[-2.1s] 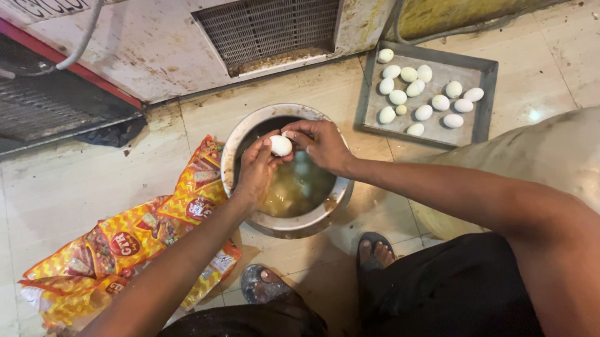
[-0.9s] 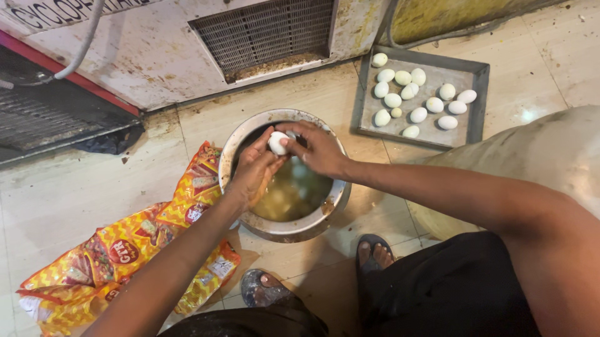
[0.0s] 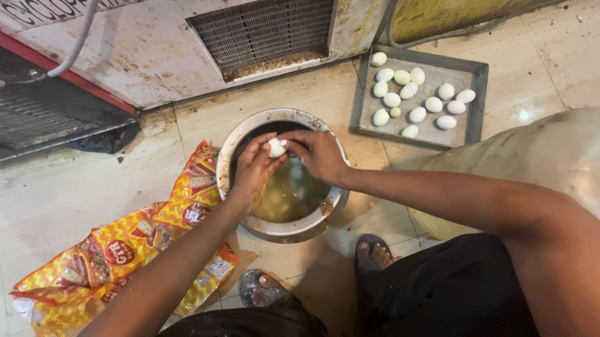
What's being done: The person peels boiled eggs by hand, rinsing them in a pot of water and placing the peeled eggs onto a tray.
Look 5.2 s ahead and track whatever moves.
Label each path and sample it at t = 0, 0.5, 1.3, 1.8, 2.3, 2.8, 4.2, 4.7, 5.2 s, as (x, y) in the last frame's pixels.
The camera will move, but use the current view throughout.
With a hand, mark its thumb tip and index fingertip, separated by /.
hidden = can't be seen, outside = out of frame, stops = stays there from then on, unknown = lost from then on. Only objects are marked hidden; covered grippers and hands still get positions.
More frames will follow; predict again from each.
white boiled egg: (276, 148) (272, 149) (274, 155) (278, 154) (276, 157) (276, 162) hidden (390, 83) (390, 83)
left hand: (267, 144)/(274, 136) (266, 141)/(273, 139) (264, 139)/(271, 141) (271, 142)/(280, 145) (269, 146)/(277, 145) (282, 149)/(280, 152) (332, 136)/(324, 134) unknown
right hand: (284, 145)/(278, 138) (286, 161)/(279, 130) (281, 172)/(267, 146) (278, 143)/(281, 141) (283, 145)/(283, 142) (294, 172)/(287, 159) (333, 89)/(329, 78) (367, 95)/(363, 89) (290, 176)/(283, 170)

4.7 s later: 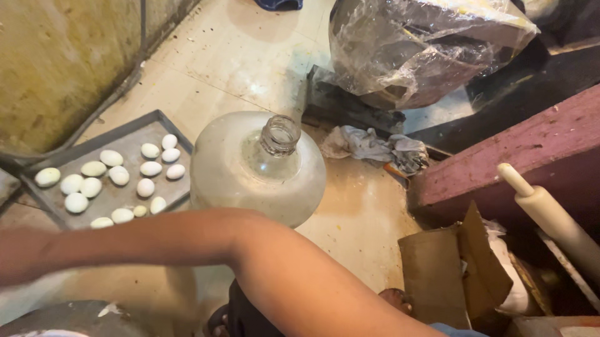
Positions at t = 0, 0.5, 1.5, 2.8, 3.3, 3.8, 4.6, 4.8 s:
right hand: (81, 238)/(74, 234) outside outside outside outside outside outside outside

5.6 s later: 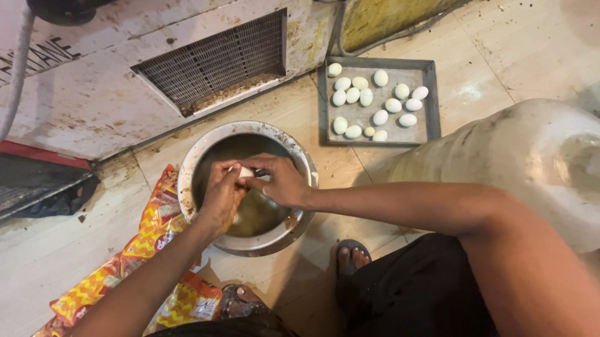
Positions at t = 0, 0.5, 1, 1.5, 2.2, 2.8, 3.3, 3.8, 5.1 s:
white boiled egg: (244, 172) (239, 168) (240, 166) (241, 164) (240, 172) (243, 173) (236, 169) hidden (341, 89)
left hand: (237, 166)/(237, 164) (233, 163)/(233, 159) (229, 162)/(234, 156) (249, 172)/(243, 151) (234, 168)/(238, 155) (232, 166)/(244, 161) (229, 164)/(236, 159) (233, 186)/(230, 182) (247, 195)/(248, 181)
right hand: (249, 176)/(241, 163) (242, 173)/(239, 155) (253, 162)/(246, 150) (253, 160)/(248, 155) (270, 176)/(261, 158) (243, 184)/(240, 162) (254, 202)/(250, 192) (280, 206)/(270, 191) (339, 95)/(345, 89)

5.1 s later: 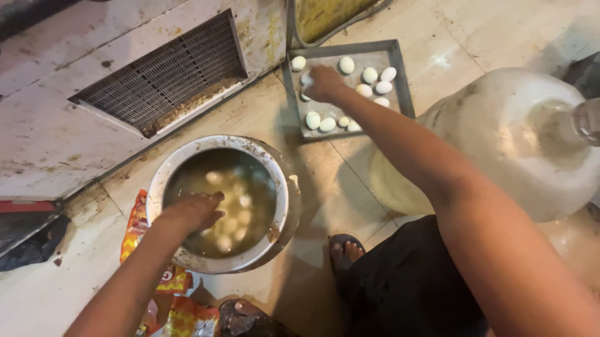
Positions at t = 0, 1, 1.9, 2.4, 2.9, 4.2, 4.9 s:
white boiled egg: (307, 81) (310, 123) (306, 120) stops
left hand: (222, 212)/(221, 196) (220, 215)/(218, 204) (236, 228)/(233, 211) (247, 243)/(246, 233) (233, 228)/(233, 221) (201, 200)/(193, 173) (202, 193)/(202, 176)
right hand: (305, 89)/(311, 81) (308, 119)/(307, 110) (274, 78)/(270, 67) (249, 210)/(247, 208) (265, 227)/(266, 225) (234, 248)/(229, 242) (208, 186)/(199, 180)

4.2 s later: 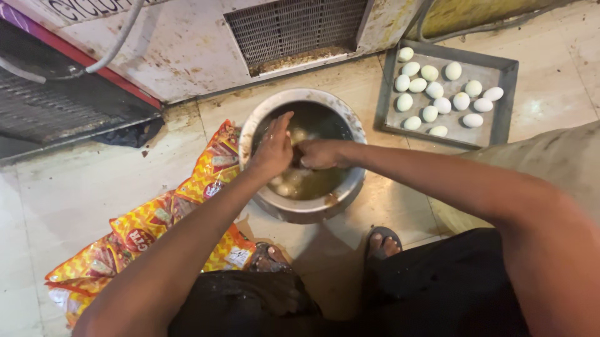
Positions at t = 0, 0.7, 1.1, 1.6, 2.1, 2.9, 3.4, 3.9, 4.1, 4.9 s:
white boiled egg: hidden (298, 131) (300, 135) (294, 133) (297, 132) (291, 134) (292, 140) (317, 117) (328, 107) (378, 62)
left hand: (286, 138)/(288, 112) (293, 131)/(294, 119) (301, 140)/(297, 118) (294, 129)/(296, 120) (289, 128)/(289, 120) (289, 129)/(290, 118) (296, 148)/(294, 139) (281, 161)/(277, 157) (283, 166)/(277, 166) (307, 173)/(298, 169)
right hand: (299, 190)/(292, 186) (304, 125)/(296, 118) (306, 124)/(301, 118) (300, 144)/(297, 121) (309, 125)/(303, 120) (313, 130)/(308, 121) (307, 157)/(307, 146) (303, 159)/(305, 158) (304, 149)/(306, 149) (375, 64)/(380, 74)

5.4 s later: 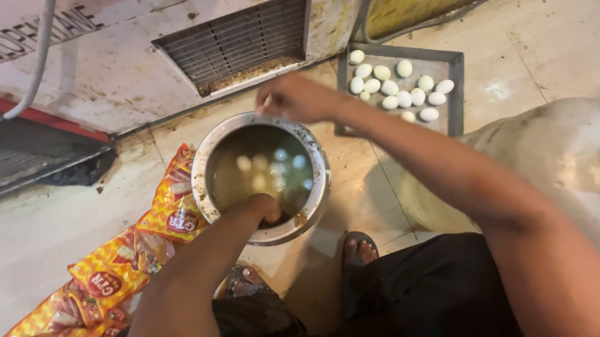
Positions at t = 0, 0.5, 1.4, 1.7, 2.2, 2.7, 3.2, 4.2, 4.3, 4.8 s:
white boiled egg: hidden (260, 161) (266, 181) (258, 153) (254, 156) (255, 148) (257, 145) (263, 167) hidden hidden
left hand: (278, 213)/(278, 198) (264, 157)/(249, 139) (245, 150)/(245, 135) (244, 147)/(262, 152) (243, 147)/(254, 144) (243, 144)/(248, 139) (247, 142)/(254, 133) (246, 145)/(255, 151) (251, 148)/(249, 146) (251, 212)/(253, 209)
right hand: (270, 116)/(269, 111) (262, 176)/(251, 141) (256, 180)/(254, 177) (252, 158)/(248, 148) (255, 151)/(250, 147) (266, 138)/(261, 132) (262, 146)/(257, 128) (260, 181)/(253, 157) (261, 174)/(256, 160) (272, 173)/(268, 164)

